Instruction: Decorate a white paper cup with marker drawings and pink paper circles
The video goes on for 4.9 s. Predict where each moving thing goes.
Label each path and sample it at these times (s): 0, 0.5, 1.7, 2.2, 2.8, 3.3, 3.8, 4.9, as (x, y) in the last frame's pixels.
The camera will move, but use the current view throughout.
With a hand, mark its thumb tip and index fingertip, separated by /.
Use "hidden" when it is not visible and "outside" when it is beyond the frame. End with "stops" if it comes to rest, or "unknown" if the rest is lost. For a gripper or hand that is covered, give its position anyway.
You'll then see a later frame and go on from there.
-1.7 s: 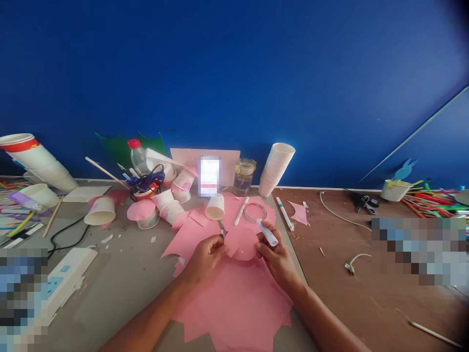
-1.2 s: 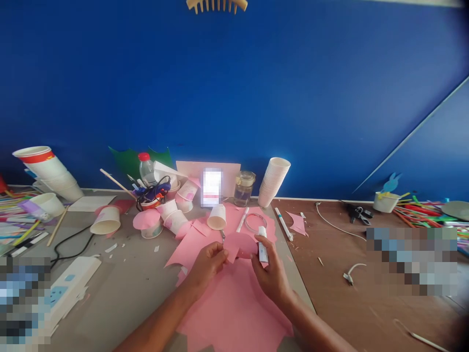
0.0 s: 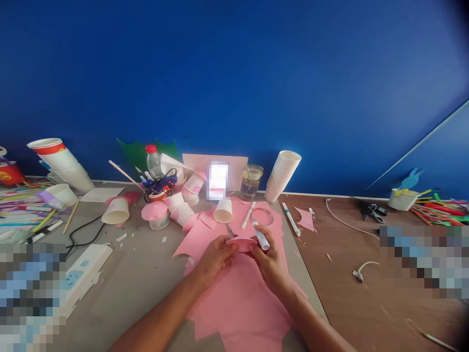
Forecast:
left hand: (238, 245)/(235, 246) (242, 247)/(239, 251) (241, 248)/(247, 249) (241, 250)/(248, 249) (242, 249)/(244, 253) (241, 250)/(241, 253) (242, 250)/(245, 251) (242, 250)/(245, 254)

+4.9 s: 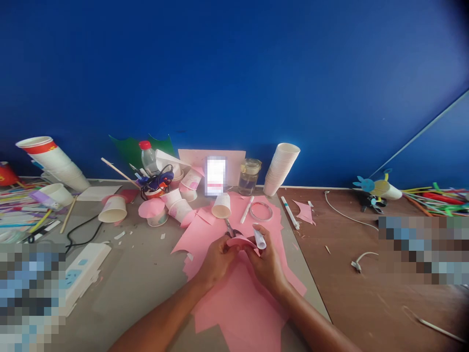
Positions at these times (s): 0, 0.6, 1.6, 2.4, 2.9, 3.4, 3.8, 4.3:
white glue tube: (259, 239) (261, 237) (269, 236) (262, 243) (266, 240) (259, 238) (250, 244) (265, 237)
pink paper circle: (243, 242) (243, 241) (248, 234) (235, 247) (231, 255) (237, 256) (237, 255) (244, 249)
left hand: (240, 245)/(244, 248) (241, 245)/(247, 245) (241, 242)/(238, 250) (232, 247)/(236, 243) (224, 242)/(232, 239) (224, 242)/(235, 242) (226, 245)/(235, 246) (234, 241)/(234, 244)
right hand: (248, 245)/(252, 227) (249, 245)/(253, 226) (257, 239)/(262, 222) (255, 252)/(255, 234) (257, 247)/(261, 227) (247, 260)/(255, 228) (238, 263)/(243, 235) (255, 243)/(259, 226)

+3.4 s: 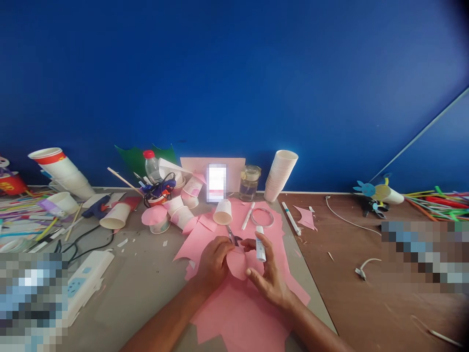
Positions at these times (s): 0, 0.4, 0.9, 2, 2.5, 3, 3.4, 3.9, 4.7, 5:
white glue tube: (260, 244) (251, 250) (266, 243) (258, 248) (261, 247) stops
pink paper circle: (239, 263) (239, 262) (246, 256) (242, 250) (244, 251) stops
left hand: (226, 249)/(236, 249) (228, 252)/(237, 253) (235, 248)/(236, 251) (238, 248)/(237, 253) (238, 252)/(244, 256) (241, 253)/(242, 258) (243, 253)/(242, 259) (241, 255)/(236, 263) (244, 257)/(241, 263) (243, 257)/(241, 262)
right hand: (248, 267)/(256, 234) (240, 270)/(245, 242) (256, 250)/(260, 232) (247, 254)/(251, 236) (247, 254)/(254, 234) (248, 257)/(253, 235) (251, 253)/(254, 235) stops

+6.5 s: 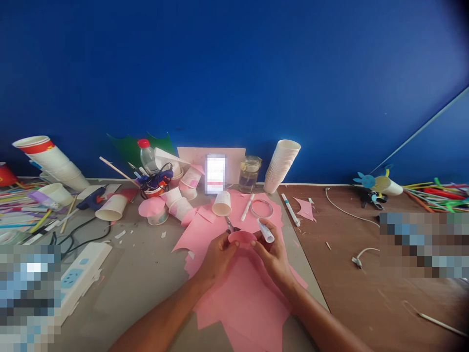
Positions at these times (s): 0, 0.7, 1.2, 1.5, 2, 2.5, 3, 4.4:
white glue tube: (265, 232) (262, 239) (261, 240) (261, 240) (266, 238) (263, 239) (267, 237) (263, 242)
pink paper circle: (242, 239) (243, 241) (243, 242) (243, 241) (247, 237) (240, 241) (240, 248) (245, 250)
left hand: (239, 241)/(241, 245) (245, 243)/(250, 241) (243, 245)/(245, 245) (244, 245)/(244, 245) (244, 244)/(241, 250) (232, 239)/(235, 243) (223, 241)/(233, 241) (230, 243)/(240, 243)
right hand: (253, 240)/(259, 222) (250, 243)/(255, 227) (249, 244)/(254, 227) (249, 244)/(254, 227) (254, 241)/(259, 225) (253, 251)/(257, 230) (261, 251)/(262, 226) (266, 239)/(255, 234)

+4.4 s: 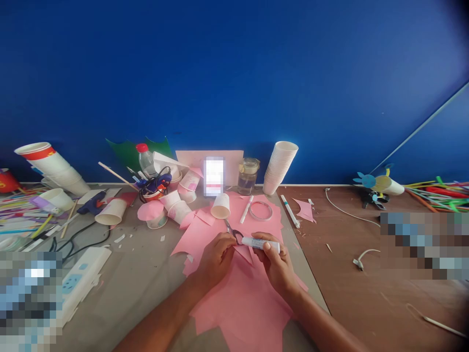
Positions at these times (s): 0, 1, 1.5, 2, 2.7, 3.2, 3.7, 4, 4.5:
white glue tube: (261, 244) (256, 253) (255, 256) (255, 260) (255, 259) (258, 258) (259, 237) (257, 240) (258, 242)
right hand: (264, 242)/(254, 237) (254, 256)/(247, 249) (253, 260)/(244, 251) (253, 263)/(244, 256) (254, 265)/(244, 256) (257, 259)/(248, 251) (253, 240)/(250, 229) (251, 245)/(247, 232) (254, 250)/(251, 232)

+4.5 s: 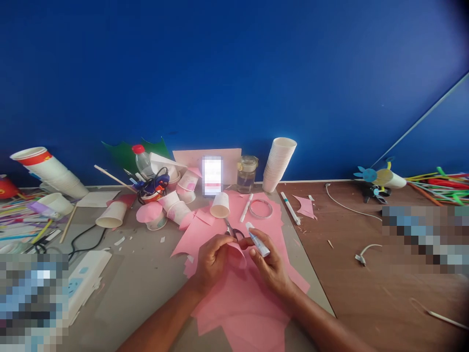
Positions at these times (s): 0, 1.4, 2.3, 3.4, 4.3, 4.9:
small clear glue cap: hidden hidden hidden (224, 230) (229, 238) (237, 243)
left hand: (226, 243)/(234, 240) (230, 246)/(238, 248) (229, 247)/(237, 247) (223, 230)/(226, 225) (234, 239)/(236, 232) (235, 245)/(241, 237)
right hand: (253, 250)/(250, 231) (254, 255)/(252, 234) (254, 256)/(251, 232) (255, 253)/(255, 230) (257, 246)/(251, 241) (253, 248)/(248, 245)

